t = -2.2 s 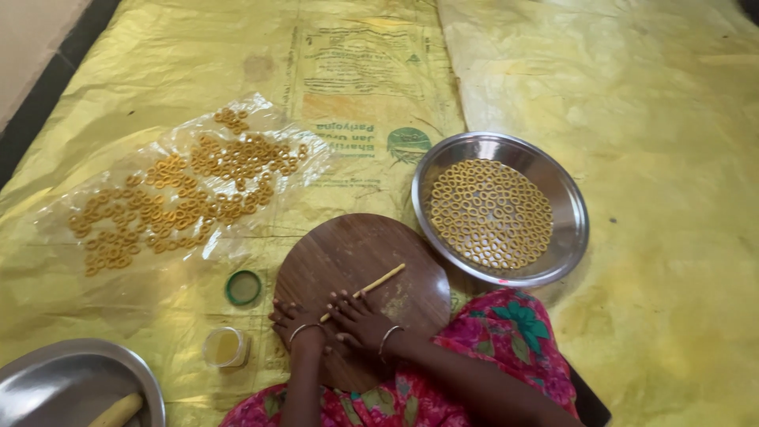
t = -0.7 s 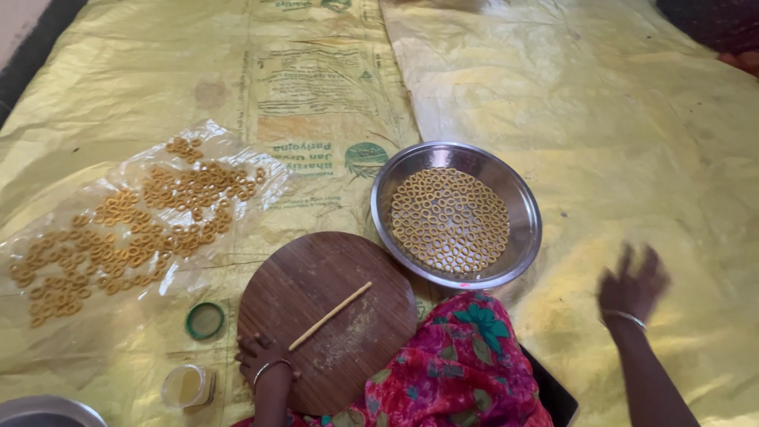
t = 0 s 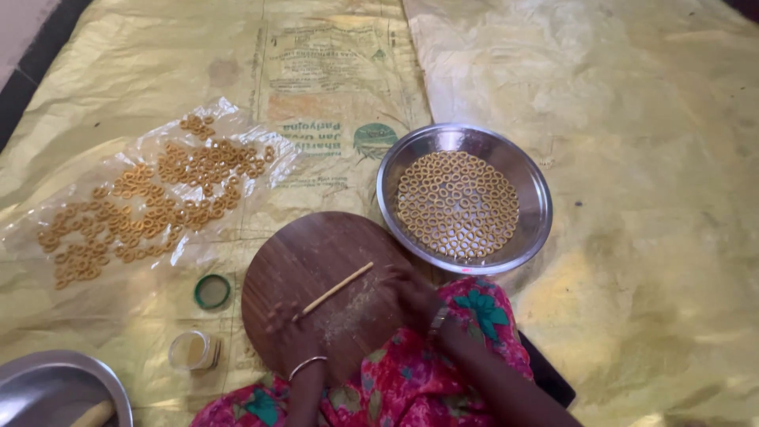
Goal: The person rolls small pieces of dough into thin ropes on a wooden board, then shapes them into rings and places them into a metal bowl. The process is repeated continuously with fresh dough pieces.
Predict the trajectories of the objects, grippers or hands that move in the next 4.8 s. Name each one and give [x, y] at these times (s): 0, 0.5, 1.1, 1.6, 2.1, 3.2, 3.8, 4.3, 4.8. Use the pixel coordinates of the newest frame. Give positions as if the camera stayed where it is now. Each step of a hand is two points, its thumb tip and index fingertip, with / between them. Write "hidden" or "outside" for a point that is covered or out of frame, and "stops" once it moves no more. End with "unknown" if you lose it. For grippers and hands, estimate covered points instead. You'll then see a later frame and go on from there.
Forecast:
thin yellow dough rope: [333, 291] [320, 277] [324, 282] [321, 280] [320, 276] [314, 277] [311, 272] [316, 277] [316, 283]
left hand: [315, 331]/[295, 302] [333, 302]/[291, 274] [341, 318]/[298, 286] [333, 310]/[296, 272] [338, 310]/[297, 278] [334, 314]/[291, 281] [328, 294]/[284, 268] [337, 325]/[293, 292] [334, 319]/[290, 291]
right hand: [404, 297]/[392, 281] [370, 311]/[358, 299] [374, 305]/[364, 296] [371, 300]/[366, 295] [373, 272]/[365, 259] [370, 274]/[365, 262] [371, 275]/[365, 264] [368, 269]/[362, 259] [367, 272]/[363, 250]

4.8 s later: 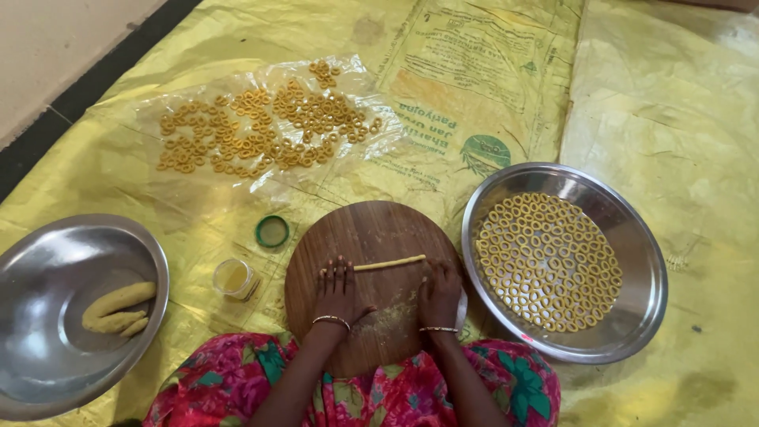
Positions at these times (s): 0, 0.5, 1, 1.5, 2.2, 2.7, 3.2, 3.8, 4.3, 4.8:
thin yellow dough rope: [372, 266] [369, 267] [374, 264] [372, 259] [370, 263] [364, 250] [370, 265] [369, 267] [377, 274] [384, 259]
left hand: [375, 307]/[347, 262] [377, 306]/[354, 261] [375, 303]/[347, 260] [371, 302]/[348, 254] [366, 309]/[342, 259] [365, 275]/[335, 234] [358, 305]/[331, 262] [336, 272]/[334, 265] [345, 296]/[326, 265] [341, 320]/[318, 269]
right hand: [426, 281]/[432, 258] [420, 273]/[417, 256] [426, 265]/[423, 252] [428, 265]/[428, 251] [427, 267]/[426, 250] [428, 266]/[431, 250] [429, 263]/[430, 245] [420, 260]/[418, 254] [415, 282]/[417, 262] [348, 274]/[358, 242]

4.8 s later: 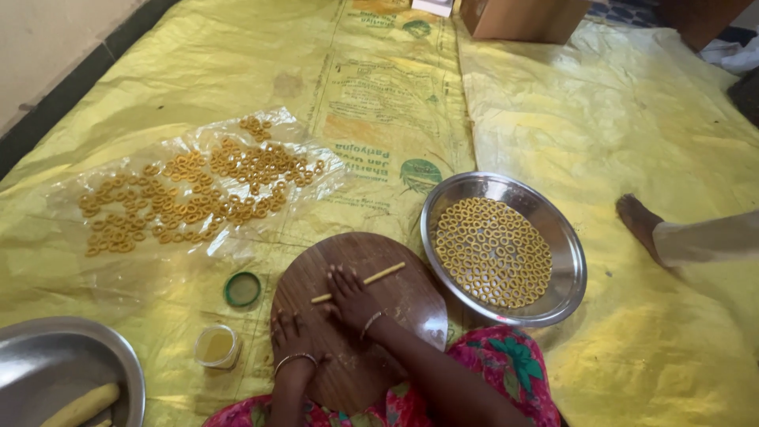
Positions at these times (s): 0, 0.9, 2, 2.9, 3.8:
left hand: [329, 357]/[293, 311] [329, 351]/[293, 303] [301, 327]/[291, 295] [305, 333]/[282, 296] [303, 329]/[283, 298]
right hand: [325, 308]/[329, 274] [323, 295]/[324, 265] [311, 305]/[308, 276] [310, 335]/[303, 306] [314, 345]/[305, 316]

